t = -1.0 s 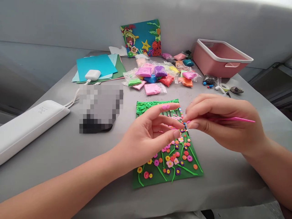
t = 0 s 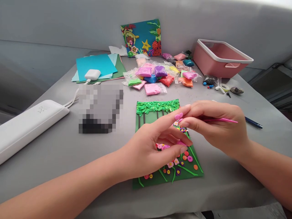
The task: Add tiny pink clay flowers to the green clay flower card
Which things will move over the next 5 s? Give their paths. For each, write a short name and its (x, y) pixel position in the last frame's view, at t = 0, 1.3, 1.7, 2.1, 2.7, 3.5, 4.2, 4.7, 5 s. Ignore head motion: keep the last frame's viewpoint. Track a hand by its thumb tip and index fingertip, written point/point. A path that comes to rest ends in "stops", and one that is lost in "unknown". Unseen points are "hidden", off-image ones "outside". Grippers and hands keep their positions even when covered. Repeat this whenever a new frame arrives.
pink plastic sculpting tool: (217, 120) (212, 133) (217, 115) (227, 115) (218, 122) (217, 114) (216, 116) (230, 112) (225, 119)
tiny pink clay flower: (178, 116) (158, 100) (163, 106) (162, 105) (165, 107) (171, 112) (176, 116) (170, 111) (172, 117)
left hand: (184, 150)/(187, 111) (187, 129)/(165, 96) (186, 128)/(176, 106) (186, 126)/(174, 105) (187, 133)/(177, 107) (187, 144)/(185, 110) (184, 145)/(187, 112) (187, 135)/(183, 111) (186, 137)/(185, 119)
right hand: (178, 120)/(183, 128) (180, 128)/(178, 134) (187, 103)/(186, 110) (189, 110)/(195, 118) (186, 117)/(186, 127) (180, 120)/(181, 123) (178, 117)/(189, 124) (242, 105)/(199, 117) unknown

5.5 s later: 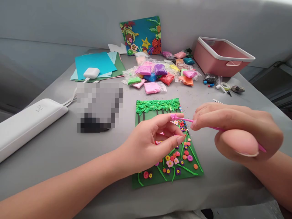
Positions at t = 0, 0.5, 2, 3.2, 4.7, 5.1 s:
pink plastic sculpting tool: (219, 129) hidden (200, 141) (207, 137) (211, 131) (208, 142)
tiny pink clay flower: (173, 117) hidden (174, 147) (175, 140) (180, 132) (175, 140)
left hand: (185, 139)/(186, 119) (184, 130)/(183, 117) (158, 104)/(163, 104) (169, 119)/(170, 121) (182, 136)/(180, 133) (168, 143)/(163, 133)

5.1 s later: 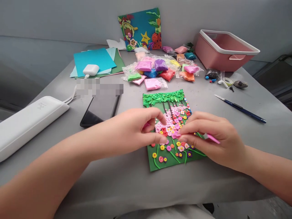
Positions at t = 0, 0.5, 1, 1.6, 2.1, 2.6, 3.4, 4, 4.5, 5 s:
pink plastic sculpting tool: (210, 137) (185, 157) (186, 154) (176, 149) (179, 145) (208, 136) (180, 151) (203, 133) (230, 119) (220, 132)
tiny pink clay flower: (176, 135) (166, 156) (167, 152) (159, 147) (159, 145) (160, 143) stops
left hand: (169, 138)/(164, 129) (158, 151)/(146, 139) (158, 132)/(148, 136) (156, 133)/(145, 139) (159, 134)/(146, 140) (158, 130)/(145, 137) (157, 132)/(143, 138) (154, 140)/(147, 141) (174, 123)/(175, 96) (183, 122)/(173, 97)
right hand: (179, 137)/(180, 140) (170, 154)/(171, 156) (171, 151)/(173, 154) (164, 145)/(165, 148) (163, 143)/(166, 146) (224, 141)/(182, 138) (172, 166)/(171, 163) (205, 143)/(178, 135) (185, 109)/(172, 110) (181, 121)/(172, 122)

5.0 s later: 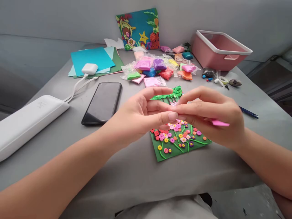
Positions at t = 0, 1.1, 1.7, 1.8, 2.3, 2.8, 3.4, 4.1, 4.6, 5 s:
pink plastic sculpting tool: (216, 123) (223, 105) (218, 111) (219, 111) (218, 113) (216, 116) (225, 120) (219, 116) (218, 123) (212, 114)
small lump of pink clay: hidden (155, 96) (148, 113) (147, 116) (152, 124) hidden hidden hidden hidden hidden
left hand: (183, 115)/(173, 94) (157, 87)/(155, 88) (158, 101)/(161, 95) (162, 102)/(167, 99) (165, 119)/(182, 110) (165, 121)/(182, 113) (165, 122)/(182, 114) (165, 123)/(178, 110) (169, 132)/(190, 128) (165, 130)/(177, 135)
right hand: (181, 116)/(173, 116) (186, 101)/(186, 104) (182, 109)/(185, 113) (181, 111)/(187, 115) (187, 105)/(186, 111) (180, 114)/(178, 116) (190, 109)/(187, 116) (183, 114)/(179, 115) (182, 114)/(174, 115) (177, 120)/(173, 115)

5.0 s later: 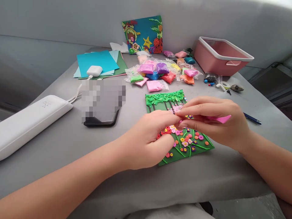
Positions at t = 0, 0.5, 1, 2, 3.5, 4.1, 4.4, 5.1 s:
pink plastic sculpting tool: (217, 119) (221, 109) (207, 142) (232, 115) (230, 112) (227, 117) (226, 119) (228, 130)
small lump of pink clay: hidden hidden hidden hidden hidden (181, 123) (179, 121) (174, 116)
tiny pink clay petal cluster: (181, 122) (173, 110) (172, 100) (164, 96) (172, 102) (181, 112) (182, 114) (171, 98)
left hand: (169, 134)/(180, 139) (167, 125)/(184, 117) (181, 126)/(185, 98) (182, 113)/(173, 97) (183, 119)/(183, 104) (185, 128)/(192, 114) (184, 128)/(189, 124) (183, 116)/(186, 100)
right hand: (181, 124)/(176, 119) (183, 113)/(185, 104) (177, 133)/(174, 130) (201, 100)/(197, 108) (189, 115)/(189, 118) (186, 114)/(183, 111) (185, 116)/(183, 116) (187, 117)/(182, 117)

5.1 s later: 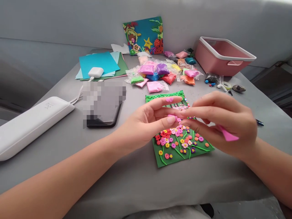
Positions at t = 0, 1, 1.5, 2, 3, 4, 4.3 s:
pink plastic sculpting tool: (226, 133) (225, 125) (225, 128) (222, 126) (221, 120) stops
small lump of pink clay: (172, 117) hidden hidden (173, 121) (174, 125) (180, 136) (181, 139)
tiny pink clay petal cluster: (169, 100) (171, 102) (166, 102) (170, 101) (171, 101) (180, 109) (183, 112)
left hand: (182, 118)/(184, 101) (185, 125)/(182, 105) (189, 126)/(178, 106) (187, 125)/(178, 100) (188, 131)/(181, 101) (194, 144)/(192, 106) (196, 147)/(192, 108)
right hand: (185, 119)/(180, 119) (194, 109)/(190, 114) (183, 124)/(186, 126) (188, 117)/(189, 127) (186, 115)/(181, 117) (179, 120)/(197, 120) (181, 118)/(198, 120)

